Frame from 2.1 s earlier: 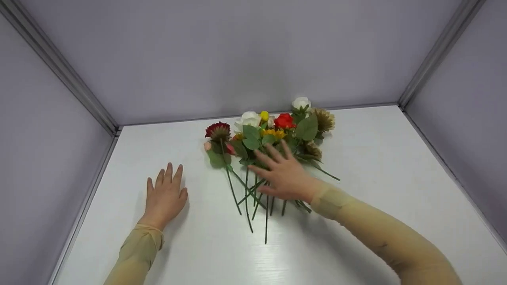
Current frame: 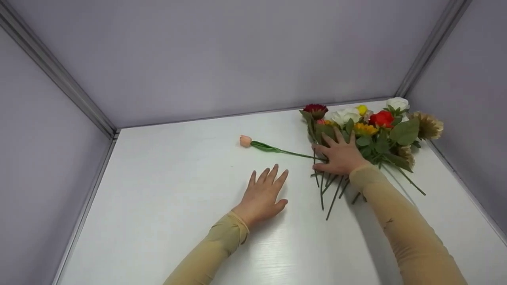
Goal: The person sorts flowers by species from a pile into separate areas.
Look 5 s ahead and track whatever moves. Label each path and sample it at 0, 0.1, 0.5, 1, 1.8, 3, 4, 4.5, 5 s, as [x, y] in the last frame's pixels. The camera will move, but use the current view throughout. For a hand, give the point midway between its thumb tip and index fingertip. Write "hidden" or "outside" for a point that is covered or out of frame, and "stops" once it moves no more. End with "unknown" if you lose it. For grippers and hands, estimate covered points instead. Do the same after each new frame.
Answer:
peach tulip: [279, 150] [279, 150] [279, 150] [273, 152] [267, 166] [255, 146] [256, 148] [211, 154] [144, 162]

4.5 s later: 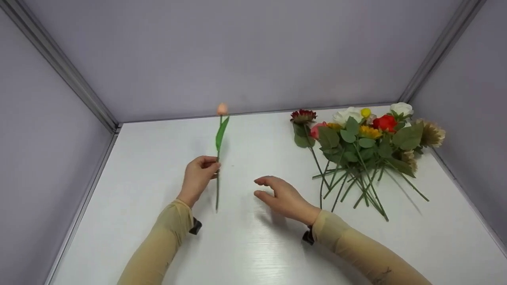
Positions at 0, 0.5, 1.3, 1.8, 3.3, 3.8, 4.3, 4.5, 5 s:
peach tulip: [219, 154] [149, 159] [140, 165] stops
white rose with leafy stem: [356, 143] [356, 143] [356, 143] [356, 143] [355, 143] [358, 135] [288, 135] [270, 135] [261, 137]
left hand: [220, 160] [150, 166] [140, 172] [142, 172] [316, 209] [309, 194] [287, 152] [274, 149] [265, 149]
right hand: [256, 186] [245, 187] [252, 191] [256, 189] [370, 192] [364, 184] [294, 180] [277, 182] [268, 189]

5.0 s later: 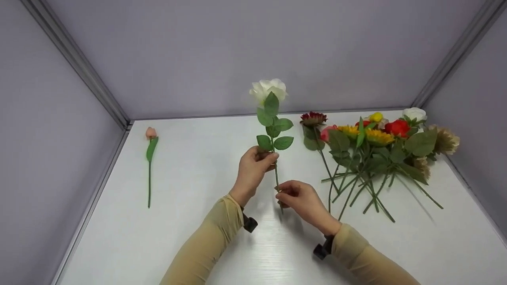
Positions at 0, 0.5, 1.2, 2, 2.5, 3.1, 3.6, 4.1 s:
white rose with leafy stem: [273, 138] [276, 136] [270, 137] [202, 149] stops
left hand: [276, 150] [279, 155] [271, 158] [199, 163] [202, 155] [266, 165] [318, 204] [334, 217]

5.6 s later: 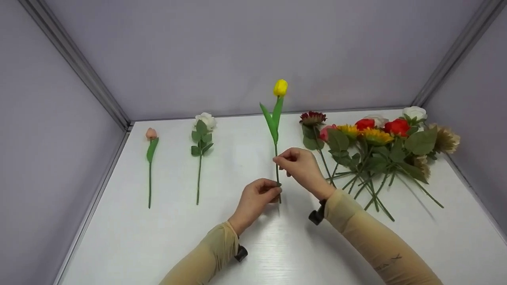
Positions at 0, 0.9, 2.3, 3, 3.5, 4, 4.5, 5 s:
yellow tulip: [276, 137] [282, 145] [150, 158] [154, 149] stops
left hand: [281, 186] [282, 186] [143, 183] [160, 162] [259, 178] [320, 209] [330, 209] [316, 191]
right hand: [276, 159] [281, 153] [243, 179] [269, 170] [327, 154] [340, 160] [337, 160] [336, 145]

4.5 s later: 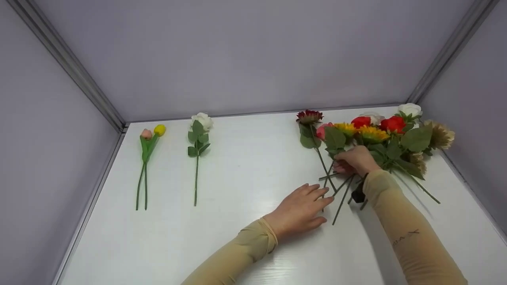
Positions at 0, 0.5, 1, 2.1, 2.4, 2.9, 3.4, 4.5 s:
yellow sunflower: [337, 145] [337, 136] [306, 139] [297, 141] [284, 140] [260, 141] stops
left hand: [329, 207] [314, 189] [301, 183] [293, 184] [281, 178] [261, 167] [258, 168] [327, 201]
right hand: [334, 158] [333, 143] [304, 145] [292, 149] [285, 149] [278, 156] [282, 162] unknown

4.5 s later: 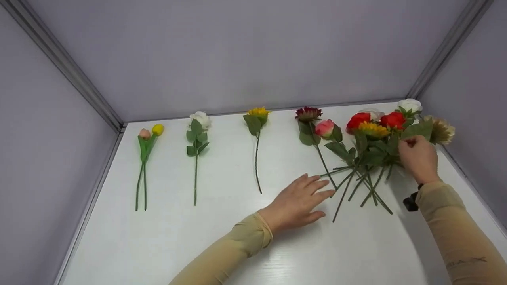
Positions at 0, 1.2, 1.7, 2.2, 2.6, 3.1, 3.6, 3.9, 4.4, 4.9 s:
beige sunflower with large leaves: hidden [408, 119] [326, 129] [308, 137] [302, 139] [302, 137] [263, 129] [244, 135] [249, 141] [250, 142]
left hand: [328, 199] [329, 201] [307, 184] [303, 194] [300, 196] [297, 191] [268, 177] [251, 172] [252, 172] [252, 166]

